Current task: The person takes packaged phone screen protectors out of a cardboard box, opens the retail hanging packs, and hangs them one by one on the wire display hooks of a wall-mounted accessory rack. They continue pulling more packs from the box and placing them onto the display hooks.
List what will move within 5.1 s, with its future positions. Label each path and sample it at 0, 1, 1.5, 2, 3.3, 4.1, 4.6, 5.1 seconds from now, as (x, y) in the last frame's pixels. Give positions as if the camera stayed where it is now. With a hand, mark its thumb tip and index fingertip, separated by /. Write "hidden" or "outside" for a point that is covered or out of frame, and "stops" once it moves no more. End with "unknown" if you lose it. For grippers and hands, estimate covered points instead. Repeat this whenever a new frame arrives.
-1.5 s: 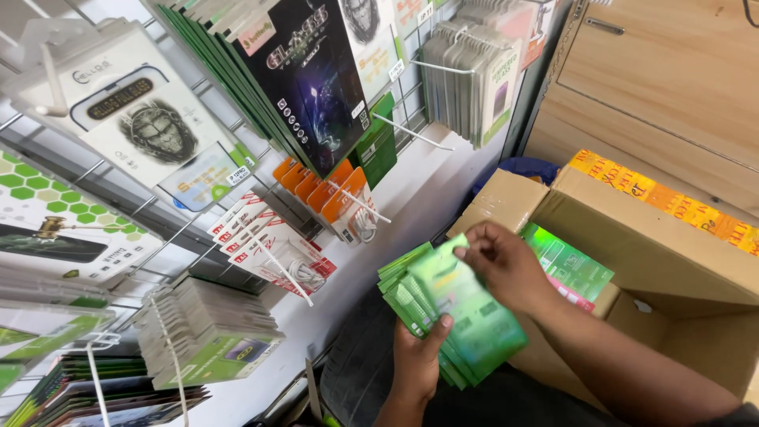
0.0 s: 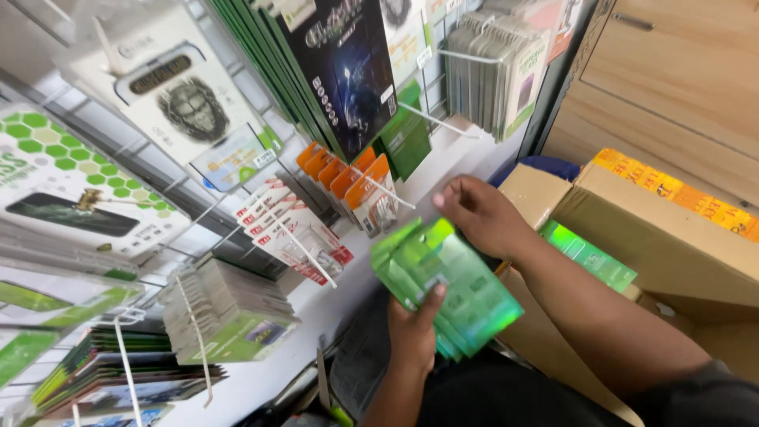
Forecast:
stack of green screen protector packs: (441, 291) (450, 305) (449, 302) (437, 298) (441, 305) (428, 299) (440, 296) (438, 298)
green screen protector pack: (460, 288) (447, 163) (399, 140) (399, 140) hidden hidden hidden hidden
green screen protector pack: hidden (462, 309) (459, 304) (473, 303) (402, 143) (402, 143) (402, 143) hidden
green screen protector pack: hidden hidden hidden hidden hidden (475, 263) (496, 208) (419, 156)
left hand: (441, 289)/(428, 266) (450, 307)/(438, 284) (450, 303)/(434, 276) (461, 303)/(444, 276) (444, 303)/(428, 276) (442, 304)/(424, 281) stops
right hand: (436, 200)/(447, 210) (459, 126)/(470, 128) (426, 203)/(441, 206) (455, 258)/(467, 253) (421, 196)/(431, 198) (464, 209)/(462, 206) (512, 141)/(507, 127) (422, 110)/(430, 98)

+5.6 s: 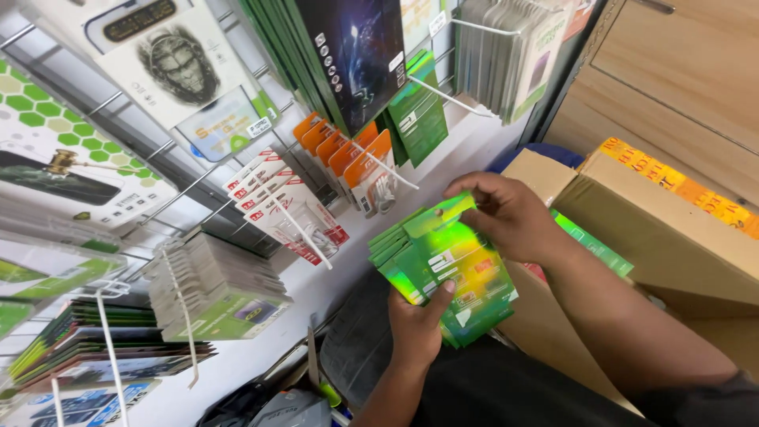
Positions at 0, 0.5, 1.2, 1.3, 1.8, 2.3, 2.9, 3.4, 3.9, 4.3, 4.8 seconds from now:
stack of green screen protector packs: (421, 275) (434, 286) (438, 289) (438, 291) (442, 296) (431, 280) (406, 253) (407, 254) (404, 254) (424, 267) (439, 282)
green screen protector pack: (460, 261) (482, 234) (479, 232) (477, 232) (465, 167) (405, 119) stops
green screen protector pack: hidden hidden hidden hidden (453, 303) (447, 288) (460, 257) (461, 265) (465, 268) (479, 243) (495, 250)
left hand: (448, 284)/(433, 259) (467, 290)/(449, 265) (472, 297)/(452, 269) (470, 296)/(451, 267) (443, 293)/(430, 264) (441, 282)/(423, 250) (449, 273)/(431, 247) (449, 275)/(433, 252) (450, 278)/(432, 250) (470, 292)/(452, 259) (491, 312)/(480, 285)
right hand: (454, 228)/(442, 200) (487, 182)/(491, 171) (484, 194)/(480, 168) (480, 187)/(478, 168) (470, 113)/(471, 110) (425, 139)/(441, 133) (451, 219)/(456, 189) (461, 217)/(460, 204) (468, 221)/(468, 212) (503, 186)/(502, 176) (528, 196)/(530, 188)

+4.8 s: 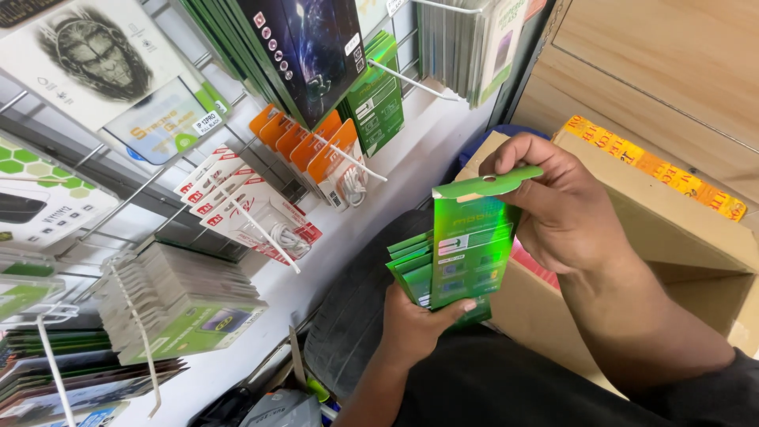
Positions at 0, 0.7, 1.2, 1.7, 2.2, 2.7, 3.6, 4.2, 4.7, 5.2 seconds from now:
stack of green screen protector packs: (417, 275) (409, 266) (411, 275) (408, 284) (411, 284) (412, 285) (417, 279) (417, 265) (390, 247) (409, 281)
green screen protector pack: (472, 240) (462, 260) (461, 222) (457, 158) (465, 161) (458, 158) (369, 92) (370, 98) stops
green screen protector pack: hidden hidden hidden (416, 293) (419, 292) (419, 293) (424, 287) (428, 274) (440, 259) (453, 152)
left hand: (471, 302)/(459, 276) (466, 292)/(453, 264) (450, 293)/(436, 263) (427, 288)/(412, 270) (430, 288)/(417, 269) (431, 286)/(419, 269) (425, 288)/(414, 267) (429, 274)/(417, 254) (433, 268)/(416, 246) (411, 290)/(398, 264)
right hand: (503, 182)/(505, 174) (496, 203)/(477, 199) (483, 168)/(499, 138) (469, 102)/(477, 76) (475, 101)/(479, 76) (449, 115)/(471, 96) (377, 83)/(406, 36) (382, 168)/(382, 139) (438, 219)/(442, 215) (458, 108)/(460, 93)

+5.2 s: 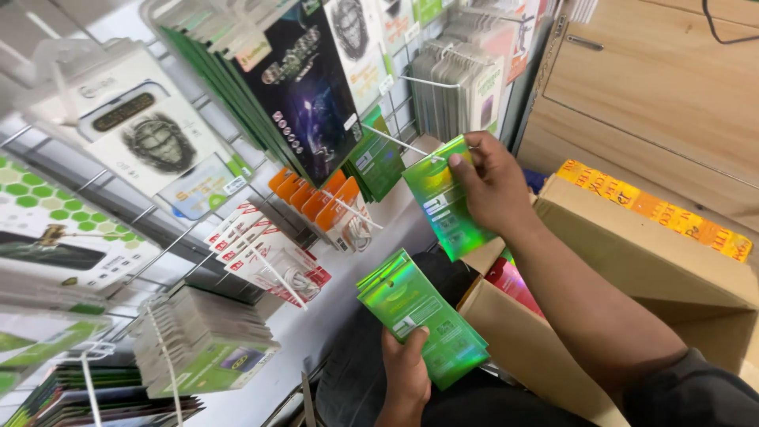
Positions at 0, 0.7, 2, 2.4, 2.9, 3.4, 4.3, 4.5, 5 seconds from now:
stack of green screen protector packs: (421, 320) (391, 290) (415, 294) (397, 292) (410, 309) (419, 309) (417, 310) (411, 309) (406, 301)
green screen protector pack: (451, 199) (374, 161) hidden hidden hidden hidden hidden hidden hidden
green screen protector pack: (427, 326) (431, 302) (376, 158) (376, 158) (376, 158) hidden hidden hidden hidden
green screen protector pack: hidden hidden (418, 299) (443, 266) (450, 205) (395, 177) (372, 164) stops
green screen protector pack: hidden hidden hidden hidden (410, 310) (418, 310) (443, 310) (442, 311) (445, 305)
left hand: (423, 329)/(410, 303) (429, 308)/(415, 287) (426, 302)/(412, 284) (413, 308)/(399, 283) (416, 319)/(408, 299) (424, 320)/(418, 301) (447, 318)/(436, 300) stops
right hand: (453, 161)/(454, 148) (407, 264)/(419, 250) (400, 220)/(410, 224) (436, 213)/(435, 213) (464, 153)/(462, 156) (393, 134)/(403, 133) (425, 278)/(428, 270) (424, 279)/(429, 269) (432, 270)/(437, 259)

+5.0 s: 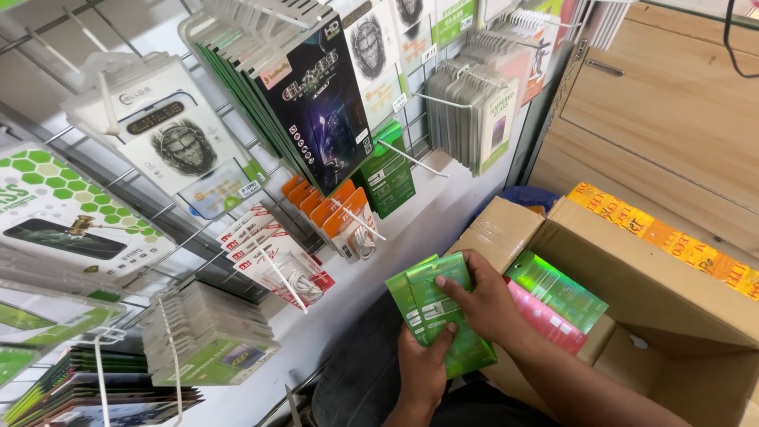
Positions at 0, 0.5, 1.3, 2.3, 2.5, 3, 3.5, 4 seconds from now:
stack of green screen protector packs: (413, 308) (410, 311) (427, 320) (422, 307) (422, 306) (426, 303) (429, 303) (430, 307)
green screen protector pack: (451, 316) (451, 317) (461, 241) (397, 173) (394, 173) (397, 166) stops
left hand: (452, 327)/(440, 307) (452, 328)/(440, 310) (432, 330)/(421, 311) (424, 312)/(420, 299) (425, 312)/(421, 299) (428, 310)/(424, 296) (432, 310)/(426, 296) (434, 318)/(426, 302)
right hand: (440, 279)/(446, 269) (441, 283)/(448, 272) (473, 205)/(473, 201) (402, 147)/(411, 147) (397, 149)/(403, 149) (395, 190)/(410, 180) (411, 255)/(415, 241) (425, 270)/(439, 266)

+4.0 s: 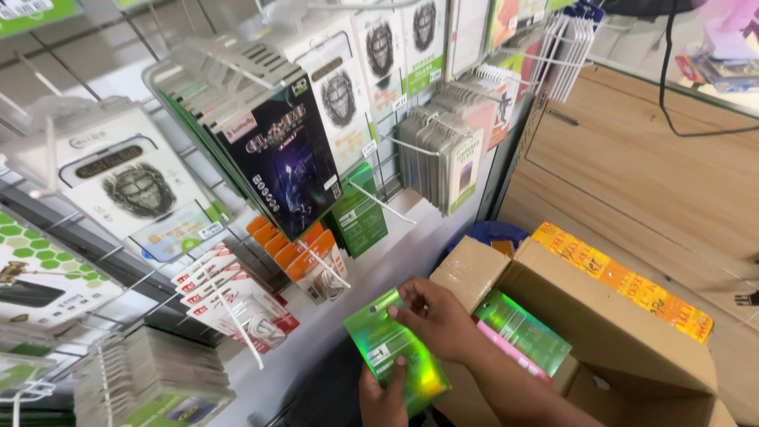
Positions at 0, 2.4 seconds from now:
left hand: (402, 360)/(394, 343) (453, 393)/(449, 386)
right hand: (391, 313)/(405, 309) (478, 322)/(478, 319)

